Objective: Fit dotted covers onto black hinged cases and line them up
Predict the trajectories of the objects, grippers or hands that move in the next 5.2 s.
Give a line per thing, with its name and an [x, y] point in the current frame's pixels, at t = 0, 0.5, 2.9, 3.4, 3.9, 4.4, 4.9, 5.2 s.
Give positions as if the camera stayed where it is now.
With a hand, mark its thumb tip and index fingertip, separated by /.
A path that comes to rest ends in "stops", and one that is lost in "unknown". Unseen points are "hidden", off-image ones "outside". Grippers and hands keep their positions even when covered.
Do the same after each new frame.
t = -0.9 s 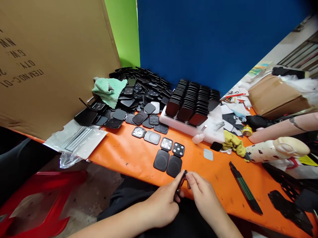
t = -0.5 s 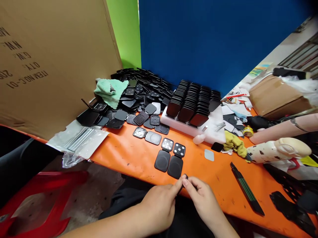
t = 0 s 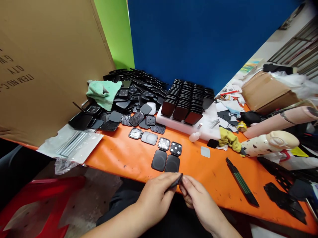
black hinged case with dotted cover: [176, 181] [174, 174] [195, 159] stops
right hand: [183, 176]/[182, 191] [185, 172]/[179, 183] [199, 160]/[199, 164] [201, 161]/[200, 164] [204, 160]/[202, 163] [213, 154]/[210, 153] [206, 155]/[204, 147] [211, 148]/[208, 149]

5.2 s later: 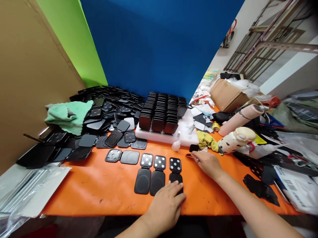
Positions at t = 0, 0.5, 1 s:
left hand: [181, 202]/[187, 196] [182, 202]/[187, 196] [185, 196]/[186, 179]
right hand: [193, 156]/[190, 157] [196, 147]/[197, 144] [195, 176]/[190, 177]

